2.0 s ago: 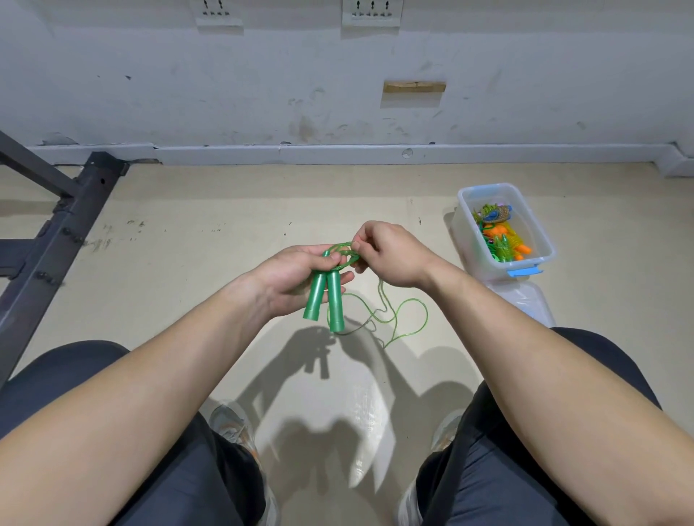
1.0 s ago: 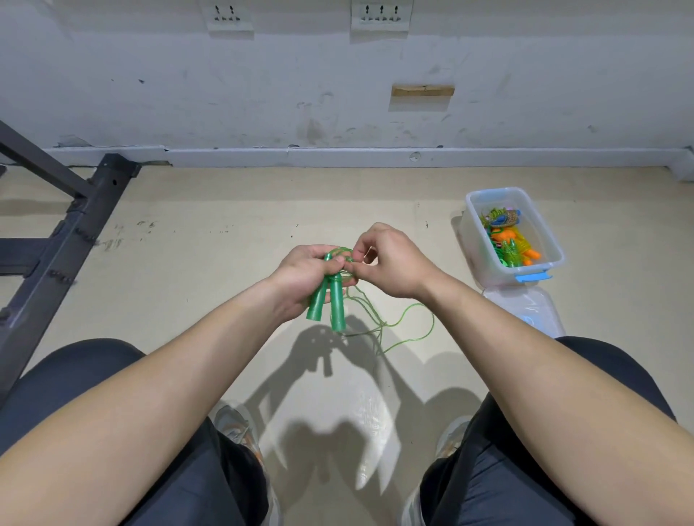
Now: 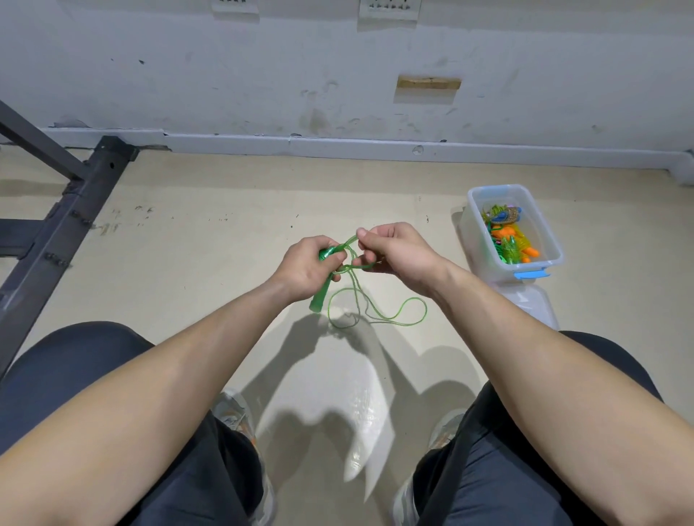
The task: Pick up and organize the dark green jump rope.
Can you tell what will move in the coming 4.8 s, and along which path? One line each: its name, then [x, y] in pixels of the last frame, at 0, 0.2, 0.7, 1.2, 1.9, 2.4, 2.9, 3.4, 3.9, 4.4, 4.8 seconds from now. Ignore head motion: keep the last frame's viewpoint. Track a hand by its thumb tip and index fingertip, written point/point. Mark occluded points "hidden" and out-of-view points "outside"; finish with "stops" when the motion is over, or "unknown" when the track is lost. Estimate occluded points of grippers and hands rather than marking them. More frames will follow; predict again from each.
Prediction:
dark green jump rope: [326, 280] [323, 261] [291, 244] [265, 220] [293, 231] [321, 238] [326, 242] [315, 239] [336, 242] [347, 234] [353, 221]
left hand: [342, 252]/[341, 258] [323, 246]/[326, 251] [277, 231]/[285, 232] [248, 211]/[260, 214] [286, 209]/[294, 206] [328, 213]/[334, 208] [330, 219]/[336, 214] [322, 215]/[326, 210] [342, 210]/[347, 208] [348, 202]/[358, 214] [347, 185]/[357, 204]
right hand: [357, 233]/[360, 250] [354, 233]/[364, 253] [363, 228]/[356, 263] [382, 249]/[363, 277] [394, 332]/[388, 334] [341, 253]/[362, 251] [353, 239]/[360, 246] [386, 274]/[392, 283] [361, 216]/[356, 231] [331, 246]/[343, 265] [343, 233]/[344, 239]

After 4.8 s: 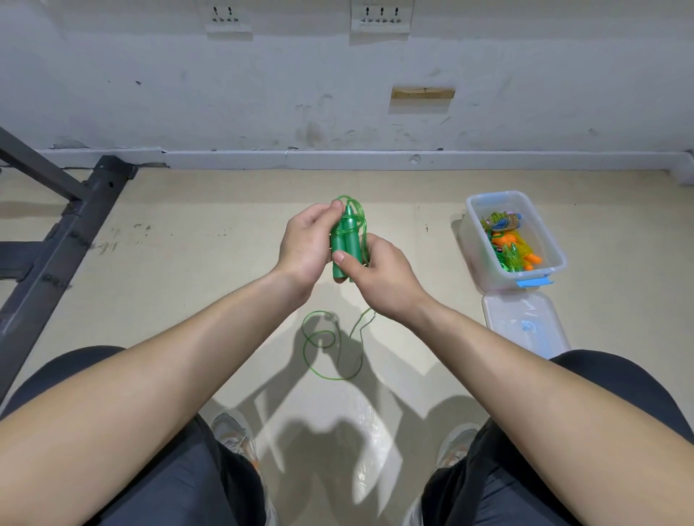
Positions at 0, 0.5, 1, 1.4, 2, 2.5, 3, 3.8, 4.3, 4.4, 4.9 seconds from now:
dark green jump rope: [348, 239] [357, 238] [350, 249] [340, 261] [361, 288] [360, 284] [366, 289] [357, 234] [349, 253] [355, 260] [357, 252]
left hand: [340, 203]/[351, 221] [347, 221]/[353, 238] [351, 236]/[342, 230] [352, 226]/[326, 248] [352, 232]/[338, 259] [358, 249]/[340, 266] [361, 264]/[350, 274] [335, 227]/[340, 234] [344, 241]/[338, 247] [353, 248]/[349, 249] [344, 237]/[341, 240]
right hand: [338, 252]/[339, 257] [347, 253]/[349, 255] [343, 265]/[349, 268] [331, 276]/[339, 276] [352, 277]/[370, 287] [366, 269]/[375, 283] [374, 236]/[381, 250] [355, 261]/[349, 275] [362, 259]/[360, 262] [365, 253]/[367, 257] [375, 271]/[373, 274]

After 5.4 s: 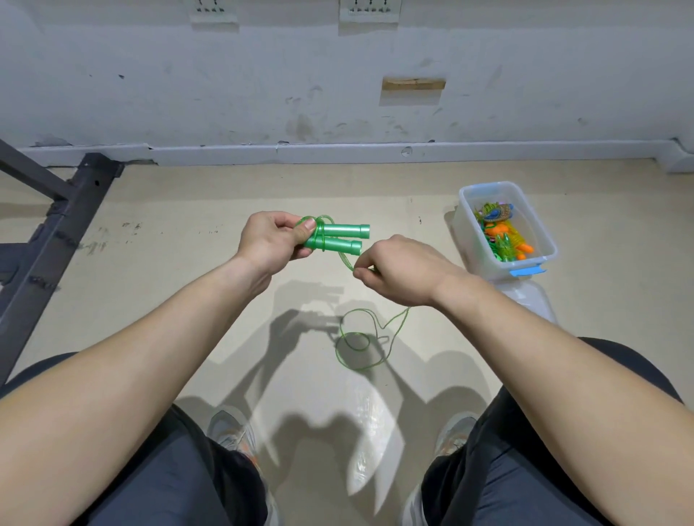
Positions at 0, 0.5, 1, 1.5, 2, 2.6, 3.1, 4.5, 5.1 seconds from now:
dark green jump rope: [331, 237] [344, 258] [373, 272] [354, 226] [350, 260] [341, 219] [355, 272] [364, 257] [340, 240]
left hand: [310, 222]/[308, 231] [341, 247]/[335, 252] [355, 255]/[351, 257] [330, 219]/[328, 228] [340, 245]/[334, 246] [317, 215]/[317, 225] [346, 254]/[341, 257] [343, 241]/[336, 247] [324, 224]/[317, 231]
right hand: [358, 267]/[364, 283] [353, 265]/[368, 278] [368, 256]/[380, 258] [360, 251]/[356, 261] [360, 262]/[362, 256] [355, 254]/[346, 274] [354, 267]/[365, 261] [372, 227]/[380, 240] [365, 250]/[366, 254]

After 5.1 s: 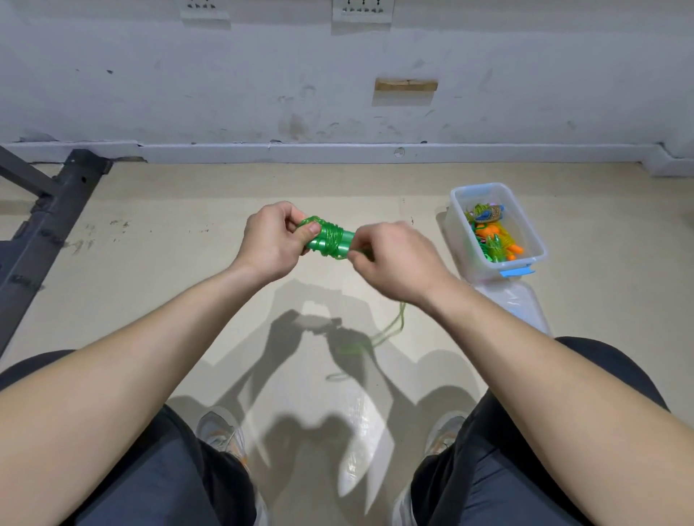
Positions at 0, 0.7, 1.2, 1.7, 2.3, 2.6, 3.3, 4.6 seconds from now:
dark green jump rope: [330, 240] [350, 231] [331, 243] [335, 231] [331, 234] [339, 241] [345, 220] [344, 243]
left hand: [314, 223]/[307, 230] [322, 221]/[320, 233] [316, 227]/[309, 234] [311, 218]/[306, 226] [306, 220]/[300, 226] [317, 227]/[310, 233] [317, 212]/[315, 221] [350, 230]/[350, 239]
right hand: [355, 250]/[356, 254] [362, 240]/[364, 253] [347, 247]/[355, 255] [362, 232]/[361, 245] [367, 241]/[360, 251] [364, 231]/[377, 232] [379, 216]/[390, 217] [366, 232]/[364, 230]

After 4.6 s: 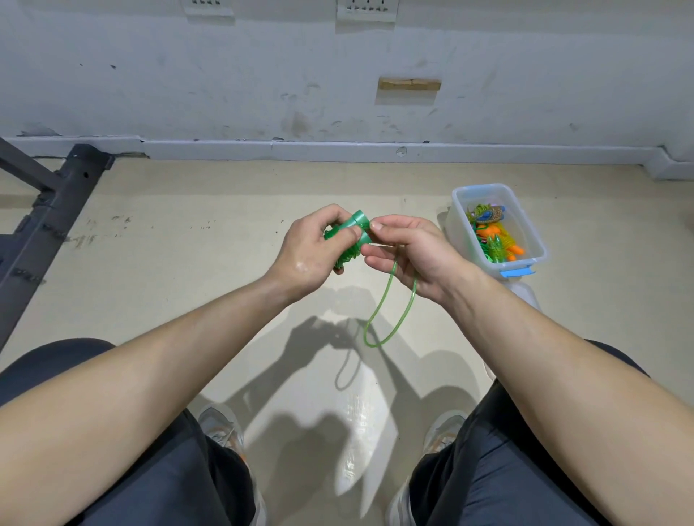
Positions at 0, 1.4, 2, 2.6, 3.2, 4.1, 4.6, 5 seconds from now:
dark green jump rope: [347, 241] [363, 246] [358, 246] [352, 251] [357, 250] [331, 240] [332, 256] [324, 251]
left hand: [353, 228]/[352, 237] [361, 243]/[356, 252] [355, 233]/[359, 236] [352, 228]/[367, 220] [359, 224]/[365, 222] [353, 231]/[353, 216] [369, 232]/[360, 233] [340, 225]/[339, 238]
right hand: [369, 230]/[367, 228] [369, 257]/[366, 259] [383, 233]/[388, 229] [362, 232]/[365, 248] [372, 230]/[373, 245] [374, 230]/[369, 242] [361, 236]/[359, 256] [364, 258]/[351, 258]

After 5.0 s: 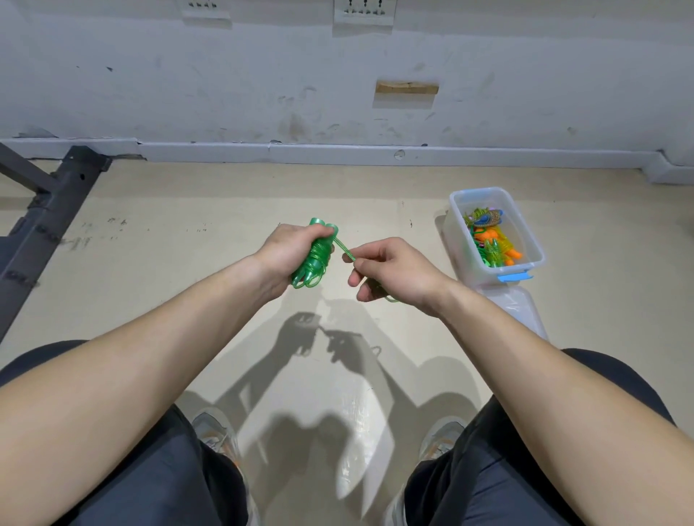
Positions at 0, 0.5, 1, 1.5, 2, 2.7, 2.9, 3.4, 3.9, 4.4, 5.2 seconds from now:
dark green jump rope: [317, 256] [330, 266] [333, 242] [354, 276] [367, 304] [366, 304] [354, 276] [350, 247] [355, 251] [350, 256] [350, 260]
left hand: [333, 230]/[333, 243] [353, 241]/[344, 257] [328, 247]/[326, 222] [334, 271]/[352, 269] [348, 305]/[361, 288] [352, 292]/[369, 287] [345, 259]/[354, 243] [344, 222]/[337, 226] [336, 225]/[347, 238] [332, 230]/[346, 236] [337, 234]/[347, 240]
right hand: [358, 264]/[345, 264] [337, 298]/[322, 295] [334, 275]/[340, 276] [359, 224]/[358, 242] [367, 236]/[352, 248] [380, 188]/[341, 240] [361, 192]/[368, 242] [370, 204]/[359, 198] [364, 218]/[354, 210] [356, 221]/[353, 224] [340, 231]/[347, 235]

